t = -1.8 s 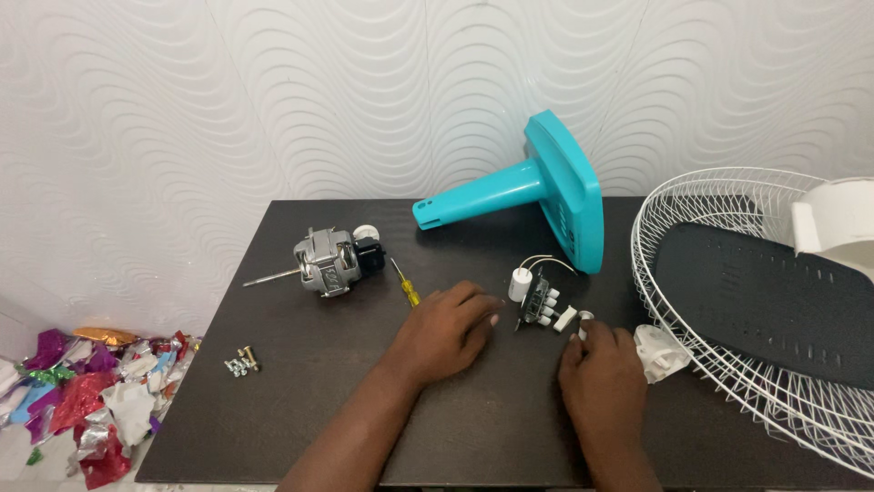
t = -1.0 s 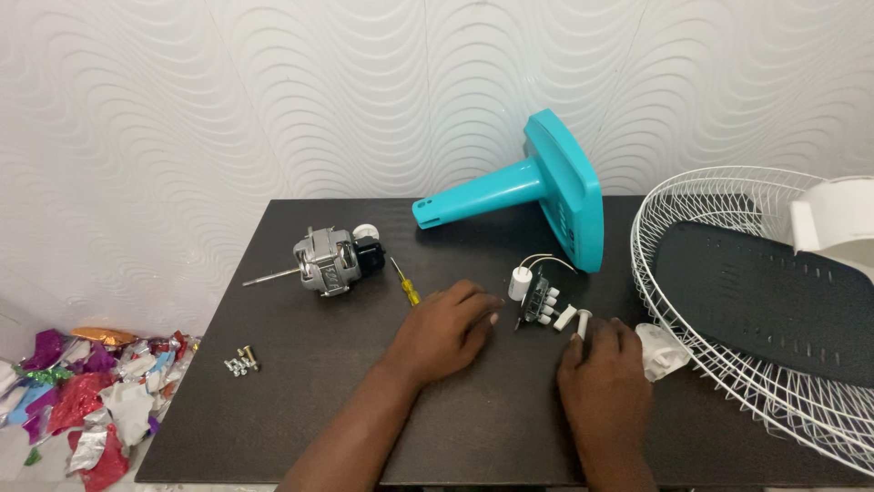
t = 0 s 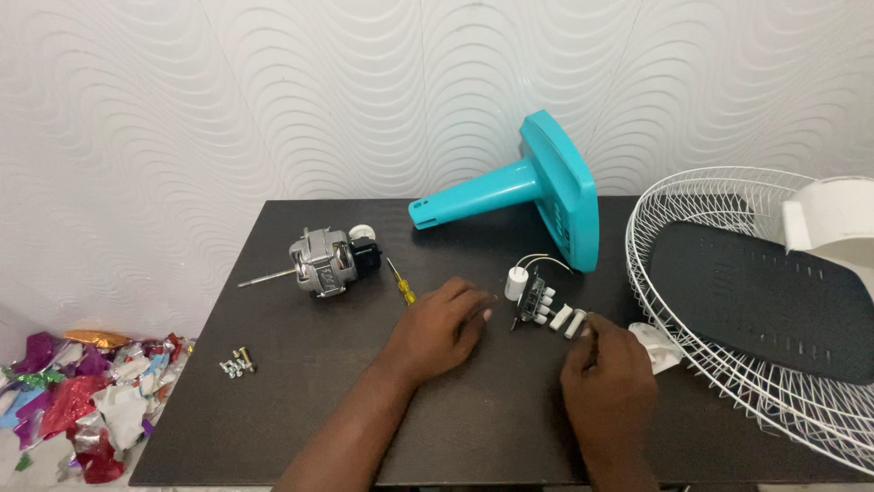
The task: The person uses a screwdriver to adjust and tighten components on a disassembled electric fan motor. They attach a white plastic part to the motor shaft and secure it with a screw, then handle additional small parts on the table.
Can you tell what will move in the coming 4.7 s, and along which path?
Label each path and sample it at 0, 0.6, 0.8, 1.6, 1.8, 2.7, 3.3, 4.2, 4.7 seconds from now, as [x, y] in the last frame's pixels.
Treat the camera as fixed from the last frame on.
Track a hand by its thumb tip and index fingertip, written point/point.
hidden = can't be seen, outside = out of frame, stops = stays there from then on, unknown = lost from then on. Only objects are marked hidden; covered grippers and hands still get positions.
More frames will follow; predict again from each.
thin white plastic rod: hidden hidden hidden hidden hidden [653, 342] [611, 356] [588, 369] [485, 353]
white plastic neck bracket: [655, 347] [655, 347] [657, 339] [600, 331] stops
flat black plastic piece: hidden [589, 335] [589, 344] [567, 341] stops
left hand: [486, 315]/[489, 301] [487, 315]/[494, 299] [488, 315]/[493, 301] [486, 316]/[491, 301] [487, 316]/[492, 300] [484, 318]/[491, 301] [485, 314]/[490, 298] [483, 310]/[489, 295] [453, 286]/[456, 270]
right hand: [584, 337]/[595, 322] [592, 353]/[609, 338] [605, 347]/[613, 331] [603, 346]/[614, 332] [614, 339]/[638, 352] [599, 358]/[649, 367] [615, 402]/[604, 363] [598, 385]/[592, 366] [495, 362]/[490, 350]

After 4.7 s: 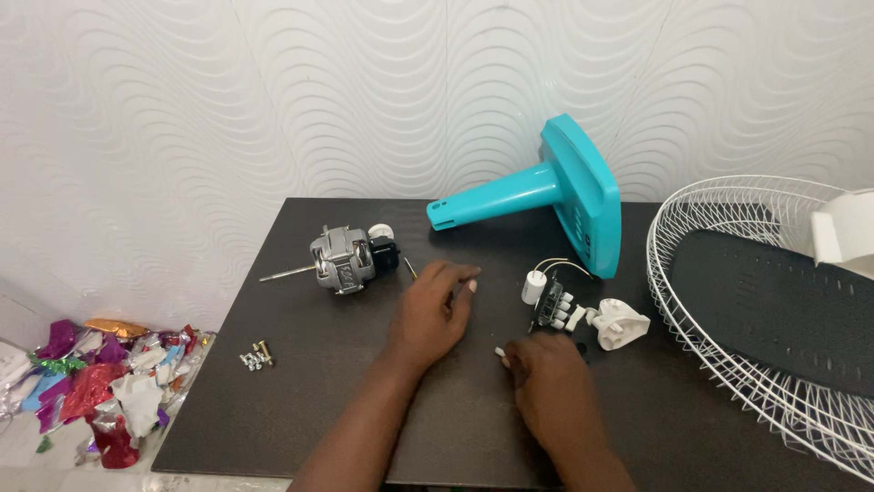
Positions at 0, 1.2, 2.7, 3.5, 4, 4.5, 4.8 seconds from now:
thin white plastic rod: [501, 353] [443, 281] [423, 254] [387, 262] [384, 260] [391, 275] [389, 284]
left hand: [472, 285]/[475, 269] [376, 243]/[374, 229] [351, 240]/[317, 224] [355, 245]/[323, 227] [357, 245]/[324, 229] [361, 256]/[340, 232] [359, 260]/[346, 229]
right hand: [511, 362]/[506, 350] [451, 294]/[447, 282] [423, 266]/[426, 250] [394, 279]/[401, 273] [385, 280]/[393, 272] [376, 292]/[411, 237] [379, 306]/[404, 243]

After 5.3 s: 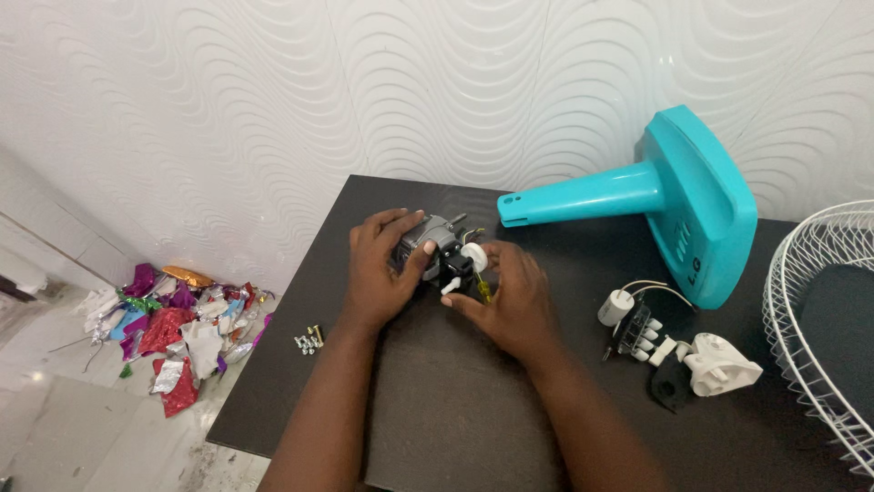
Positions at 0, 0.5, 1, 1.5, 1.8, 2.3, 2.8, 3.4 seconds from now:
thin white plastic rod: [451, 286] [419, 286] [417, 286] [414, 287] [413, 287] [415, 286] [432, 283] [452, 282]
left hand: [432, 246]/[419, 216] [416, 233]/[412, 209] [414, 231]/[411, 210] [415, 232]/[412, 210] [414, 232]/[411, 210] [415, 232]/[412, 210] [422, 235]/[409, 213] [434, 243]/[409, 218]
right hand: [444, 302]/[479, 251] [458, 289]/[459, 252] [457, 283]/[455, 250] [454, 288]/[453, 250] [454, 287]/[458, 257] [455, 294]/[459, 244] [469, 288]/[471, 249] [481, 277]/[484, 246]

